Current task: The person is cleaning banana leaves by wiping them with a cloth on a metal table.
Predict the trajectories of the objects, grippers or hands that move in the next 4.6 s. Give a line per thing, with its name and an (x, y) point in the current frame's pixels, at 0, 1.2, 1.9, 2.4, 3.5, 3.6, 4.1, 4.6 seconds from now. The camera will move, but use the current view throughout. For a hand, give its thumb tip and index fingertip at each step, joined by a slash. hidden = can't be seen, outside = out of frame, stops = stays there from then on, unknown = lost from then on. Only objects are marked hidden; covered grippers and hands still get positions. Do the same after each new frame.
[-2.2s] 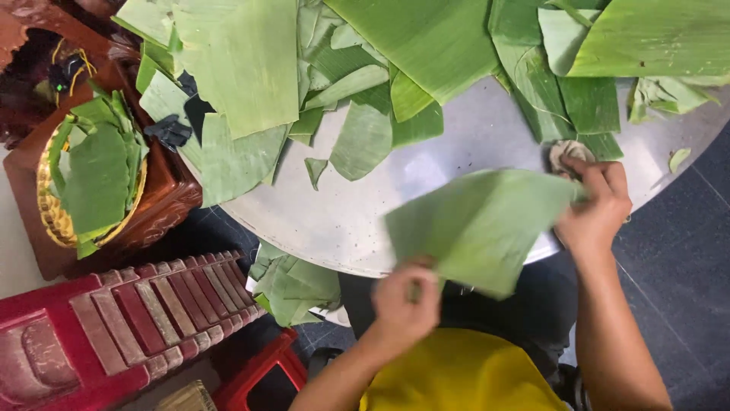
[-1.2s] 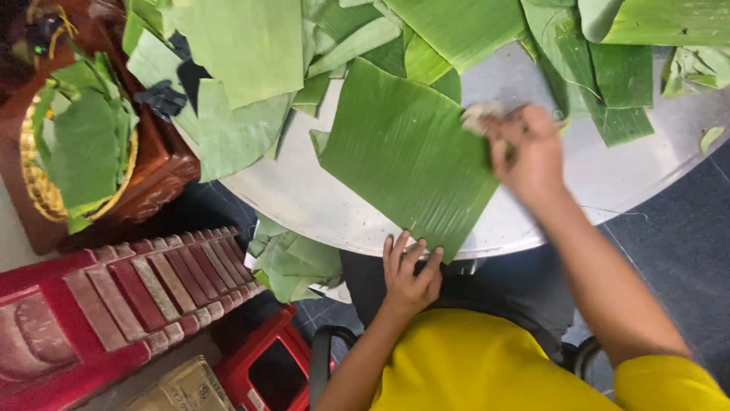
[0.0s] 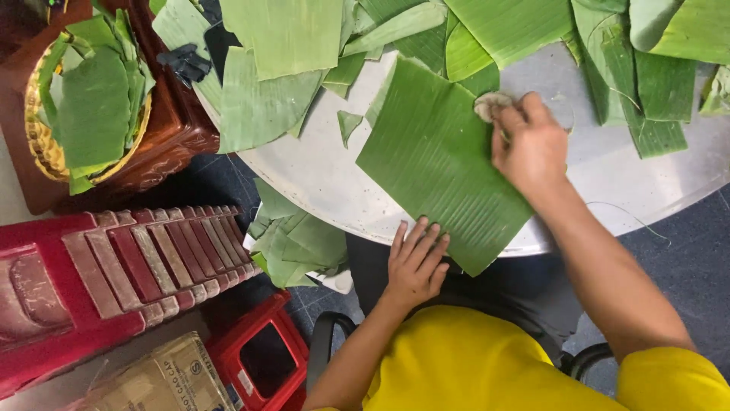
beige wiping cloth: (493, 107) (414, 130) (496, 103) (526, 121) stops
square dark green banana leaf: (445, 166) (460, 194) (337, 259) (287, 245) (285, 235) stops
half-oval banana leaf: (698, 32) (698, 32) (698, 32) outside (431, 176) (391, 205) (374, 171) (393, 177)
left hand: (450, 266)/(451, 238) (428, 253)/(428, 240) (309, 260)/(298, 244) (267, 272)/(253, 284) (457, 267)/(419, 225) (403, 254)/(376, 227) (335, 218)/(327, 214) (444, 240)/(441, 230)
right hand: (497, 126)/(495, 116) (412, 163)/(419, 167) (504, 111)/(504, 93) (646, 76)/(669, 46) (427, 288)/(405, 259) (387, 341)/(363, 299) (461, 209)/(465, 205) (474, 229)/(456, 223)

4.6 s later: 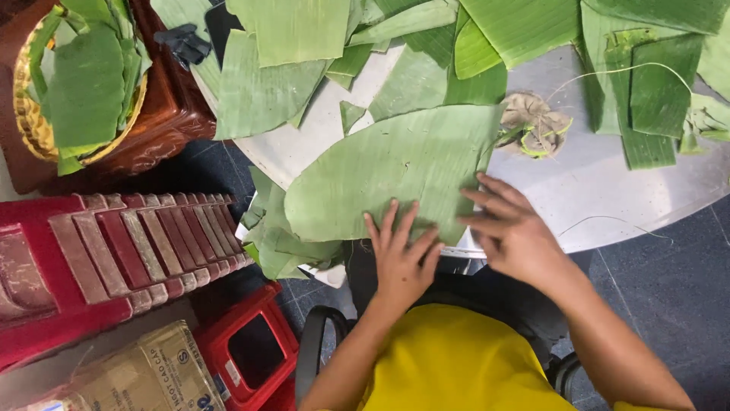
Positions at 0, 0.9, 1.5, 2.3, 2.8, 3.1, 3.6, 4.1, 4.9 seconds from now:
beige wiping cloth: (532, 126) (628, 123) (516, 124) (407, 195) (421, 148) (438, 124) (381, 216) (460, 248) (374, 200)
half-oval banana leaf: (394, 174) (411, 171) (404, 168) (408, 172) (405, 174) (409, 177) (398, 173) (418, 178) (434, 169)
left hand: (442, 240)/(440, 230) (452, 266)/(459, 246) (446, 262)/(457, 249) (437, 257)/(441, 245) (428, 251)/(439, 240) (427, 251)/(440, 239) (341, 209)/(334, 179) (366, 213)/(361, 187) (413, 243)/(417, 234)
right hand: (473, 230)/(455, 224) (620, 149)/(606, 119) (538, 128)/(525, 112) (421, 199)/(409, 189) (441, 156)/(429, 147) (422, 148)/(419, 149) (387, 229)/(378, 225) (464, 255)/(452, 253) (379, 207)/(368, 203)

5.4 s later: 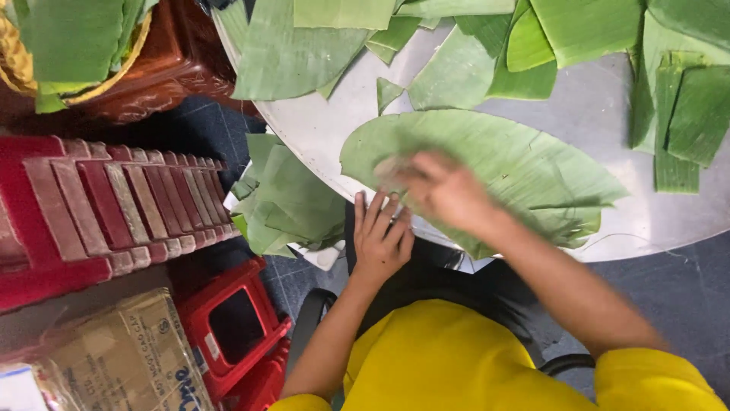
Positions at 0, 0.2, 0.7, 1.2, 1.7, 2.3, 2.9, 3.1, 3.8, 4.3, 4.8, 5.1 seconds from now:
beige wiping cloth: (395, 172) (473, 91) (343, 172) (444, 166) (419, 203) (506, 229) (695, 193) (691, 191) (514, 187) (494, 236) (495, 185) (472, 158)
half-oval banana leaf: (479, 174) (472, 180) (476, 174) (481, 179) (484, 193) (476, 197) (497, 216) (549, 151) (491, 140) (499, 135) (528, 158) (534, 155)
left hand: (406, 218)/(411, 206) (400, 218)/(412, 205) (398, 217)/(408, 204) (398, 213)/(403, 208) (417, 212)/(413, 207) (414, 210)/(412, 209) (476, 263)/(491, 245) (423, 161)/(416, 135) (464, 241)/(469, 230) (450, 212)/(464, 197) (469, 242)/(489, 230) (469, 218)/(478, 203)
right hand: (406, 189)/(395, 176) (481, 110)/(471, 92) (353, 176)/(343, 176) (462, 173)/(448, 168) (430, 212)/(416, 197) (511, 240)/(502, 227) (703, 198)/(712, 181) (693, 200)/(716, 180) (520, 195)/(523, 207) (484, 259)/(480, 262) (497, 200)/(495, 187) (481, 179)/(477, 161)

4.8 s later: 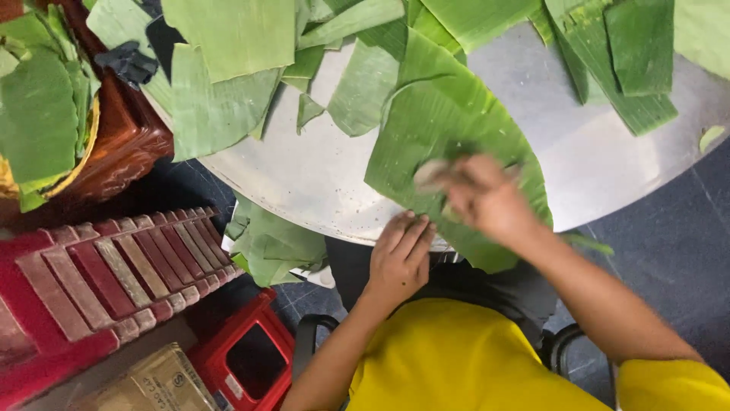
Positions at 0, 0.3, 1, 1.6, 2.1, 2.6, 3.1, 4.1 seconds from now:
beige wiping cloth: (439, 179) (409, 159) (413, 60) (603, 154) (442, 183) (579, 110) (539, 86) (559, 73)
half-oval banana leaf: (456, 148) (459, 145) (455, 163) (432, 112) (405, 93) (407, 98) (383, 103) (262, 227)
left hand: (422, 242)/(437, 226) (414, 220)/(419, 204) (409, 218)/(409, 201) (367, 125)/(348, 103) (398, 169)/(406, 133) (433, 188)/(437, 155) (330, 158)/(289, 131) (178, 278)/(185, 278)
right hand: (445, 193)/(439, 181) (421, 177)/(415, 161) (434, 62)/(416, 57) (648, 129)/(651, 117) (443, 191)/(430, 185) (597, 100)/(598, 84) (559, 93)/(558, 71) (572, 88)/(573, 68)

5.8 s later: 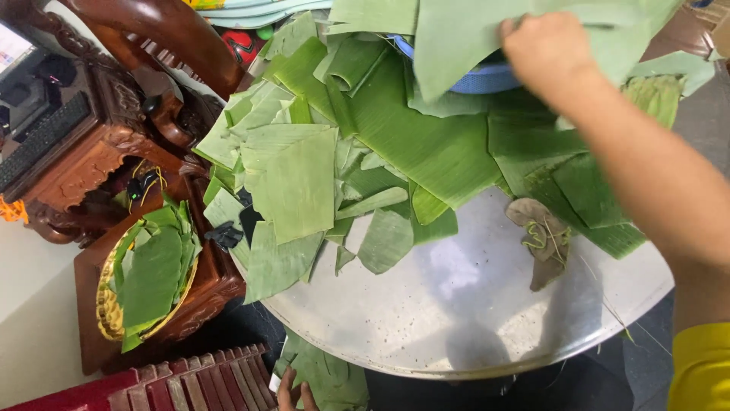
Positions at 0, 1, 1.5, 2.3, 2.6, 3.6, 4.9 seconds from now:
beige wiping cloth: (541, 237) (566, 225) (572, 252) (406, 327) (398, 248) (494, 295) (456, 309)
small rectangular banana leaf: hidden (341, 267) (346, 274) (440, 287) (436, 298) (434, 308) (417, 264)
bunch of large pale banana leaves: (513, 34) (408, 216) stops
left hand: (303, 378)/(291, 369) (407, 301)/(382, 270) (383, 324)/(377, 331) (427, 362)/(420, 346) (418, 355)/(418, 344) (403, 340)/(399, 345) (433, 344)/(371, 285)
right hand: (523, 44)/(520, 34) (554, 258)/(561, 239) (609, 257)/(605, 246) (434, 346)/(402, 332) (401, 285)/(391, 276) (512, 319)/(498, 303) (430, 335)/(426, 336)

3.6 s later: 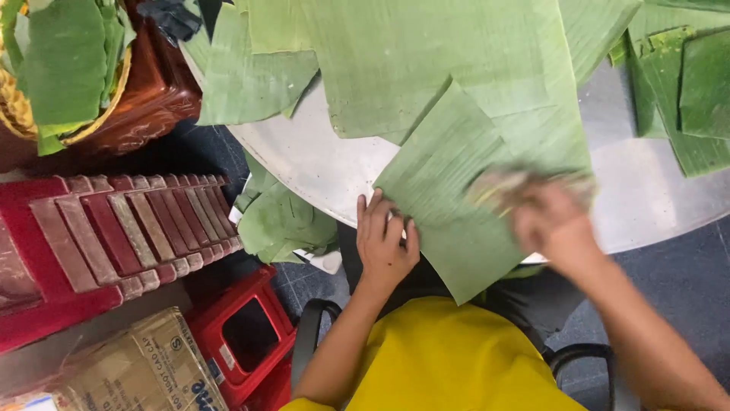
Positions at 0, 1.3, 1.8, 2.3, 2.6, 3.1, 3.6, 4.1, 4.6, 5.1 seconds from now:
beige wiping cloth: (513, 188) (480, 198) (498, 200) (474, 195) (614, 97) (423, 211) (407, 197) (412, 176) (403, 174) (663, 56)
small rectangular banana leaf: (456, 192) (454, 135) (467, 134) (455, 138) (455, 152) (450, 165) (455, 168) (474, 206) (476, 205) (427, 190)
left hand: (408, 220)/(402, 223) (440, 229)/(387, 148) (468, 249)/(457, 222) (461, 246)/(455, 229) (465, 248)/(469, 225) (445, 257)/(448, 242) (446, 258)/(448, 247) (444, 256)/(437, 230) (439, 253)/(431, 236) (389, 222)/(383, 204)
right hand: (530, 220)/(520, 200) (446, 222)/(440, 221) (484, 215)/(480, 200) (470, 206)/(478, 203) (612, 121)/(621, 89) (451, 224)/(438, 216) (439, 215)/(424, 201) (428, 210)/(413, 200) (425, 186)/(408, 175) (697, 82)/(691, 72)

